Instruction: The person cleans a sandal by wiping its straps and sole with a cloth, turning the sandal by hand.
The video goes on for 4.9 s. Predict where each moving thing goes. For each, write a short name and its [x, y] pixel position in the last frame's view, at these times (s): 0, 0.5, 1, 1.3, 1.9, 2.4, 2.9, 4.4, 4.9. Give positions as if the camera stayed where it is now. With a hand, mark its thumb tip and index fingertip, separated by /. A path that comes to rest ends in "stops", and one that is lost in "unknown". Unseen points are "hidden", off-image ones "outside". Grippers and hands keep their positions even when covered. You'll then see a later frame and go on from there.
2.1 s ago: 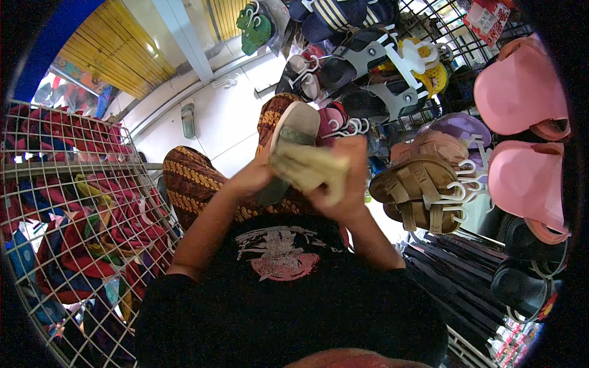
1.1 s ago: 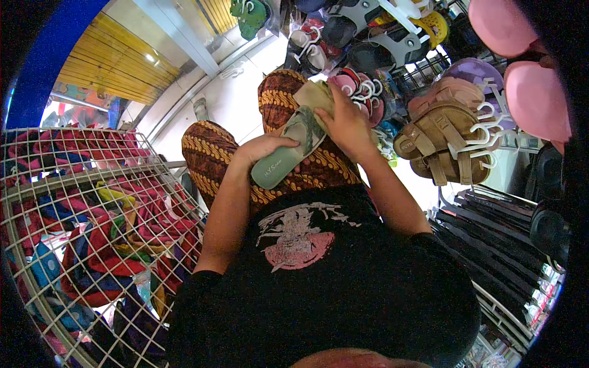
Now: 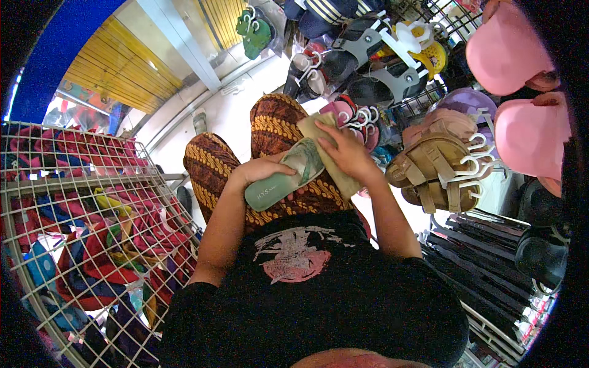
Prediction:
green and cream sandal: [294, 171] [290, 169] [289, 168] [287, 167] [290, 169] [291, 168] [282, 147] [284, 135] [283, 142]
folded beige cloth: [327, 150] [339, 167] [344, 166] [315, 136] [318, 135] [318, 138] [333, 143] [279, 161] [269, 172]
left hand: [294, 168]/[297, 154] [292, 169]/[298, 155] [290, 169]/[298, 158] [291, 169]/[298, 159] [295, 171]/[302, 157] [294, 170]/[300, 154] [277, 131]/[293, 143] [289, 159]/[294, 142] [278, 133]/[284, 140]
right hand: [322, 141]/[320, 120] [326, 157]/[321, 135] [327, 155]/[322, 133] [311, 131]/[312, 112] [316, 133]/[315, 113] [315, 134]/[317, 115] [333, 128]/[338, 113] [285, 183]/[282, 148] [281, 196]/[268, 167]

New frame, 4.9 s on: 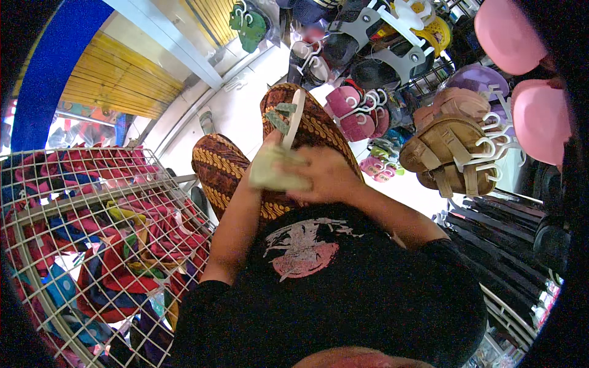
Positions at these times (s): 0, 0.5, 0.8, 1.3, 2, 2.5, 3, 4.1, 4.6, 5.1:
green and cream sandal: [289, 136] [281, 146] [287, 140] [287, 142] [282, 147] [281, 143] [291, 128] [289, 123] [289, 137] [284, 145]
folded beige cloth: [277, 169] [290, 120] [274, 173] [296, 112] [291, 120] [288, 112] [277, 159] [277, 143] [274, 171] [292, 117]
left hand: [283, 127]/[290, 134] [275, 125]/[287, 125] [287, 132]/[296, 126] [282, 126]/[294, 135] [286, 131]/[292, 135] [286, 130]/[294, 134] [304, 147]/[301, 144] [279, 132]/[290, 133] [285, 137]/[294, 129] [275, 119]/[286, 122]
right hand: [293, 193]/[276, 165] [290, 156]/[290, 118] [295, 199]/[272, 174] [298, 138]/[302, 102] [293, 160]/[288, 124] [291, 150]/[291, 114] [297, 175]/[286, 140] [290, 165]/[281, 131] [293, 189]/[274, 158] [291, 155]/[288, 119]

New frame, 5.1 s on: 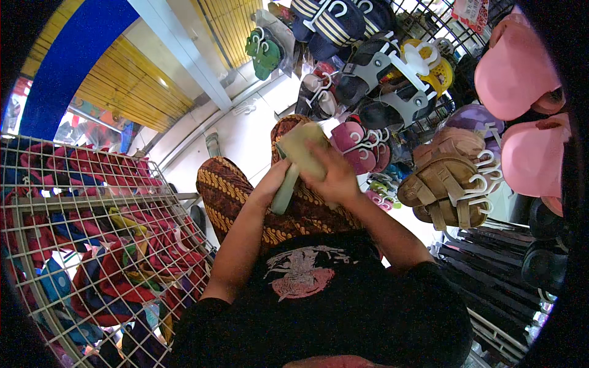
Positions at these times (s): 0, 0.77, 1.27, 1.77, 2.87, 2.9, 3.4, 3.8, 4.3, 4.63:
green and cream sandal: [291, 175] [293, 176] [294, 185] [309, 158] [306, 154] [305, 155] [307, 162] [306, 163] [298, 179] [304, 164]
folded beige cloth: [304, 149] [305, 151] [303, 164] [300, 194] [292, 194] [293, 194] [314, 147] [313, 148] [304, 161] [319, 146]
left hand: [285, 149]/[295, 153] [292, 157]/[298, 158] [300, 164]/[304, 155] [304, 164]/[313, 159] [297, 150]/[312, 154] [294, 148]/[312, 155] [303, 150]/[313, 156] [302, 151]/[313, 154] [293, 148]/[310, 148] [299, 150]/[311, 154]
right hand: [299, 185]/[300, 151] [304, 179]/[305, 147] [310, 191]/[307, 156] [320, 206]/[306, 177] [309, 197]/[303, 162] [310, 203]/[301, 168] [314, 169]/[316, 137] [314, 169]/[316, 136] [311, 186]/[307, 156] [317, 169]/[319, 139]

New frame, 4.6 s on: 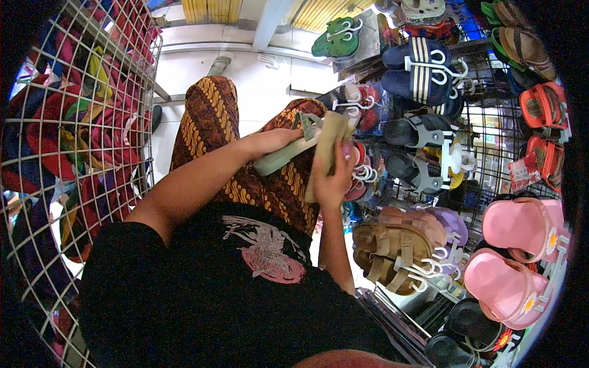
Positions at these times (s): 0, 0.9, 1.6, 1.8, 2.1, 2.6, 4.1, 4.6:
green and cream sandal: [297, 147] [280, 156] [288, 145] [301, 135] [298, 130] [307, 123] [305, 125] [289, 165]
folded beige cloth: [329, 145] [301, 144] [317, 137] [275, 152] [275, 148] [288, 138] [291, 141] [316, 154]
left hand: [304, 133]/[308, 144] [298, 132]/[302, 144] [300, 124]/[298, 144] [288, 164]/[288, 150] [280, 132]/[292, 137] [275, 148]/[293, 139] [292, 135]/[302, 126] [272, 122]/[311, 142]
right hand: [311, 161]/[334, 140] [293, 173]/[310, 146] [299, 161]/[324, 134] [271, 193]/[275, 159] [272, 185]/[280, 154] [272, 172]/[289, 141] [278, 174]/[297, 144] [294, 196]/[306, 165]

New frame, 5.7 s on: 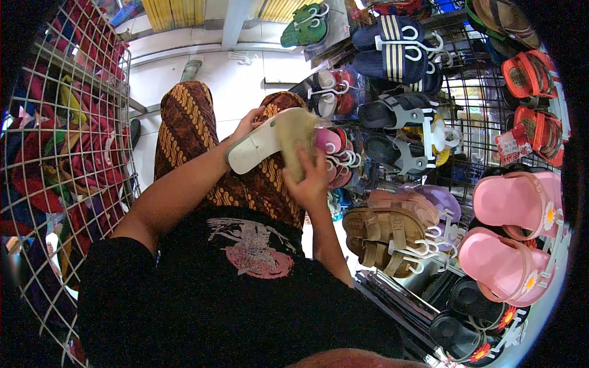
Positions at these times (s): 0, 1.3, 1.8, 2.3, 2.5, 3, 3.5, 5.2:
green and cream sandal: [268, 139] [263, 136] [267, 133] [255, 143] [269, 134] [254, 141] [269, 133] [249, 145]
folded beige cloth: [296, 140] [290, 137] [310, 131] [279, 141] [307, 131] [280, 137] [302, 128] [269, 139]
left hand: [263, 107]/[282, 122] [264, 108]/[282, 119] [264, 106]/[281, 119] [263, 104]/[280, 117] [265, 107]/[281, 121] [264, 106]/[281, 112] [268, 112]/[286, 120] [270, 122]/[281, 121]
right hand: [289, 170]/[303, 143] [288, 167]/[303, 140] [296, 155]/[315, 134] [280, 173]/[288, 145] [294, 157]/[312, 137] [280, 168]/[291, 141] [289, 156]/[306, 135] [279, 166]/[291, 141]

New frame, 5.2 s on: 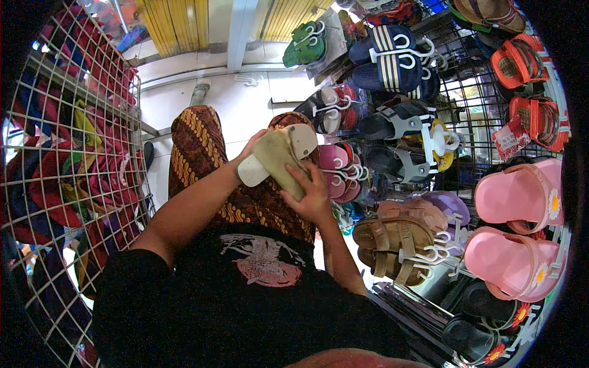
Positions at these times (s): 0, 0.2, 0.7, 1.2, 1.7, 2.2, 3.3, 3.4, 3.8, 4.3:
green and cream sandal: [260, 166] [280, 153] [265, 161] [279, 154] [272, 157] [275, 154] [270, 156] [278, 155] stops
folded beige cloth: [280, 159] [311, 148] [284, 150] [313, 145] [297, 153] [304, 147] [294, 148] [322, 145] [301, 147] [300, 150]
left hand: [279, 143]/[290, 142] [278, 132]/[291, 141] [281, 131]/[295, 137] [277, 130]/[291, 137] [274, 130]/[290, 140] [275, 130]/[290, 138] [272, 126]/[290, 132] [274, 131]/[289, 140] stops
right hand: [290, 185]/[300, 160] [300, 178]/[315, 157] [287, 181]/[298, 156] [300, 174]/[317, 153] [294, 182]/[304, 158] [298, 176]/[312, 155] [294, 180]/[306, 156] [304, 171]/[321, 152] [296, 177]/[311, 157] [294, 181]/[305, 159]

